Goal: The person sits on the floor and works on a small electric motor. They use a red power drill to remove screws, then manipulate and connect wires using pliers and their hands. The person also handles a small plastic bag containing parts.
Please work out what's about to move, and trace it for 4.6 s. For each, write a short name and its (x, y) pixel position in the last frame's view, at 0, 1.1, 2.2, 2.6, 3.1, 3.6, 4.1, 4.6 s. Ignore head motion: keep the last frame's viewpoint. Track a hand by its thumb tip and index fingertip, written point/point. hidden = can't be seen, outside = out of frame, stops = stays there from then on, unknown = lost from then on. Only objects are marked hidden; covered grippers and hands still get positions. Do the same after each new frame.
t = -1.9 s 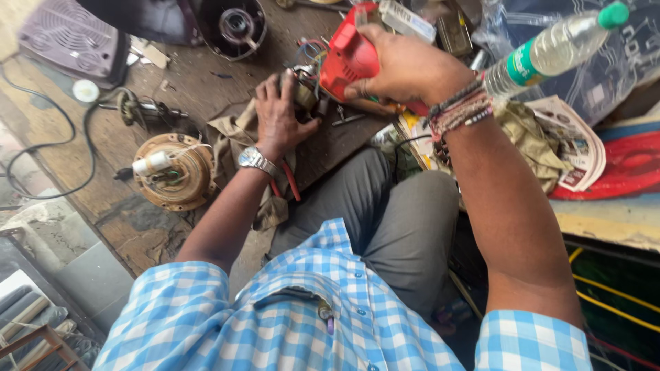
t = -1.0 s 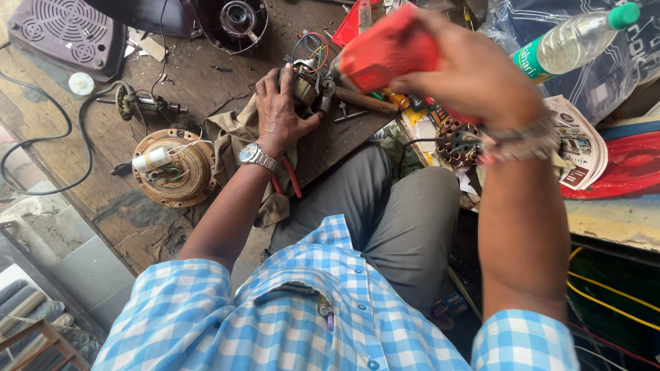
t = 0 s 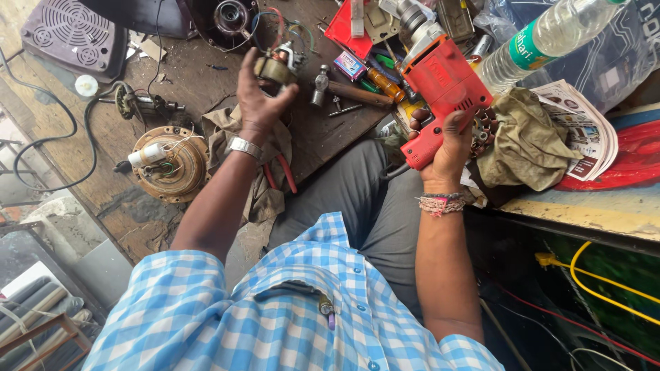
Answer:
red power drill: (443, 80) (432, 79) (399, 35) (371, 16) (349, 43) (349, 34) stops
small electric motor with coloured wires: (276, 68) (292, 87) (284, 99) (283, 101) (284, 99) (283, 98) (282, 91) (304, 50)
left hand: (299, 82)/(254, 38) (250, 68)/(303, 67) (305, 129)/(268, 88) (304, 128)/(267, 87) (305, 129)/(269, 87) (302, 118)/(265, 82) (301, 106)/(242, 57) (328, 67)/(263, 25)
right hand: (462, 113)/(449, 93) (452, 110)/(445, 92) (434, 49)/(411, 46) (403, 21)/(377, 25) (373, 55)/(396, 42) (368, 72)/(377, 58) (339, 118)/(344, 108) (343, 95)/(349, 90)

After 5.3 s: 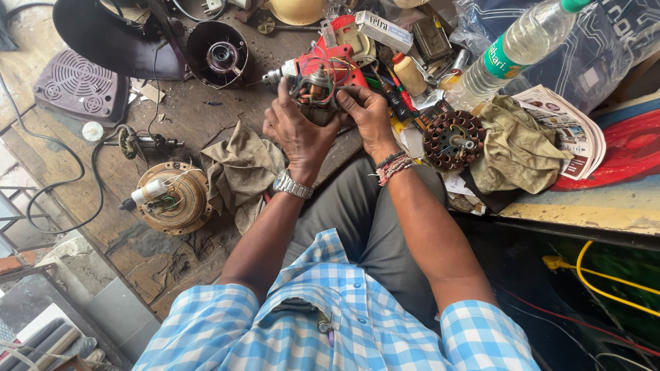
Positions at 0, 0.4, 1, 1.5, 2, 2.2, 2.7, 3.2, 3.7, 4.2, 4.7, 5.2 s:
small electric motor with coloured wires: (317, 97) (315, 97) (313, 100) (317, 103) (314, 102) (312, 102) (287, 96) (280, 96) (278, 94) (312, 127) (313, 123) (276, 107)
left hand: (339, 115)/(279, 78) (335, 118)/(279, 80) (332, 118)/(275, 82) (331, 123)/(284, 85) (328, 119)/(280, 80) (328, 122)/(278, 82) (310, 114)/(252, 82) (304, 113)/(245, 82) (304, 113)/(242, 82) (337, 164)/(281, 96) (345, 160)/(273, 88) (297, 123)/(240, 96)
right hand: (342, 94)/(339, 91) (342, 94)/(336, 98) (339, 99)/(334, 99) (337, 103)/(337, 103) (337, 100)/(336, 100) (336, 102)/(334, 100) (345, 98)/(350, 99) (341, 102)/(343, 100) (338, 96)/(352, 113) (341, 102)/(351, 105) (347, 97)/(361, 99) (340, 120)/(340, 112)

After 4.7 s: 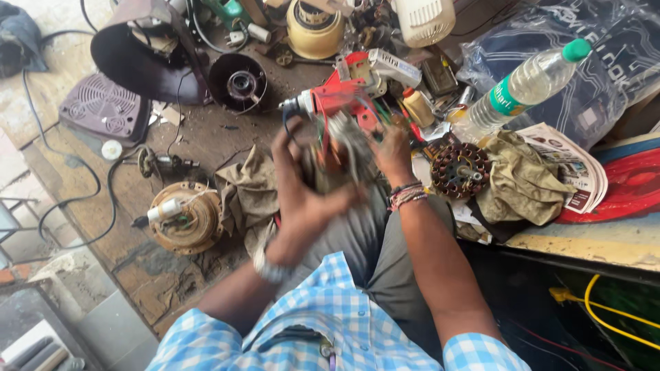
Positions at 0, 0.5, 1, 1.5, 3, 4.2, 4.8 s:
small electric motor with coloured wires: (335, 155) (292, 134) (288, 151) stops
left hand: (365, 190)/(299, 121) (312, 150)/(259, 123) (297, 158)/(258, 133) stops
right hand: (359, 127)/(373, 130) (352, 148)/(352, 141) (351, 140)/(357, 131) (351, 127)/(369, 75) (340, 132)/(350, 129) (360, 124)/(362, 128) (360, 126)/(364, 126)

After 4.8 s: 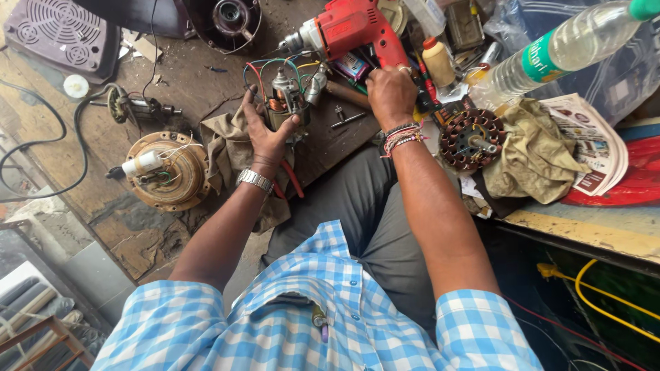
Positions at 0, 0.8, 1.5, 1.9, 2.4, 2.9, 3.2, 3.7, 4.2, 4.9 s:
left hand: (297, 116)/(252, 83) (298, 116)/(254, 82) (299, 114)/(254, 81) (300, 112)/(255, 80) (307, 112)/(252, 83) (316, 120)/(265, 90) (318, 123)/(270, 91) (320, 124)/(271, 92) (315, 121)/(263, 91) (311, 120)/(256, 93)
right hand: (368, 79)/(372, 80) (368, 76)/(372, 74) (340, 97)/(358, 89) (350, 115)/(351, 115) (357, 114)/(357, 113) (345, 114)/(352, 100) (329, 109)/(332, 103) (332, 109)/(335, 106) (369, 88)/(368, 78) (398, 80)/(396, 65)

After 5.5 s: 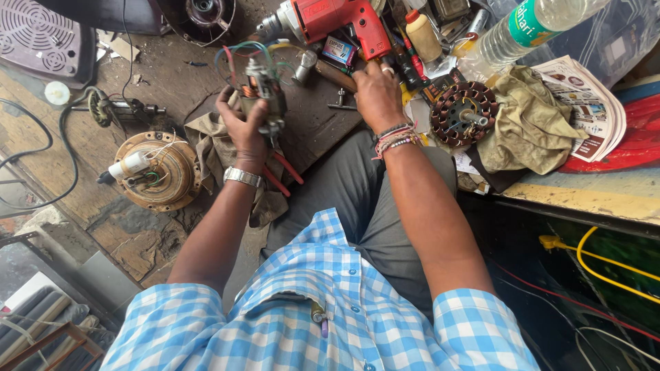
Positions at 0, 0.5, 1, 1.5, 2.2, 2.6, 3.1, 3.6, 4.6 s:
small electric motor with coloured wires: (263, 98) (252, 96) (210, 68) (242, 80) (274, 97) stops
wooden-handled hammer: (336, 75) (320, 72) (282, 158) (280, 194) stops
left hand: (262, 97)/(229, 79) (236, 93)/(225, 81) (191, 76)/(166, 62) (257, 87)/(201, 71) (293, 110)/(249, 76) stops
right hand: (356, 94)/(357, 80) (340, 95)/(343, 76) (311, 175)/(300, 154) (279, 135)/(268, 128) (319, 99)/(318, 96) (311, 97)/(315, 88) (311, 100)/(313, 84) (313, 99)/(311, 82) (311, 93)/(314, 88)

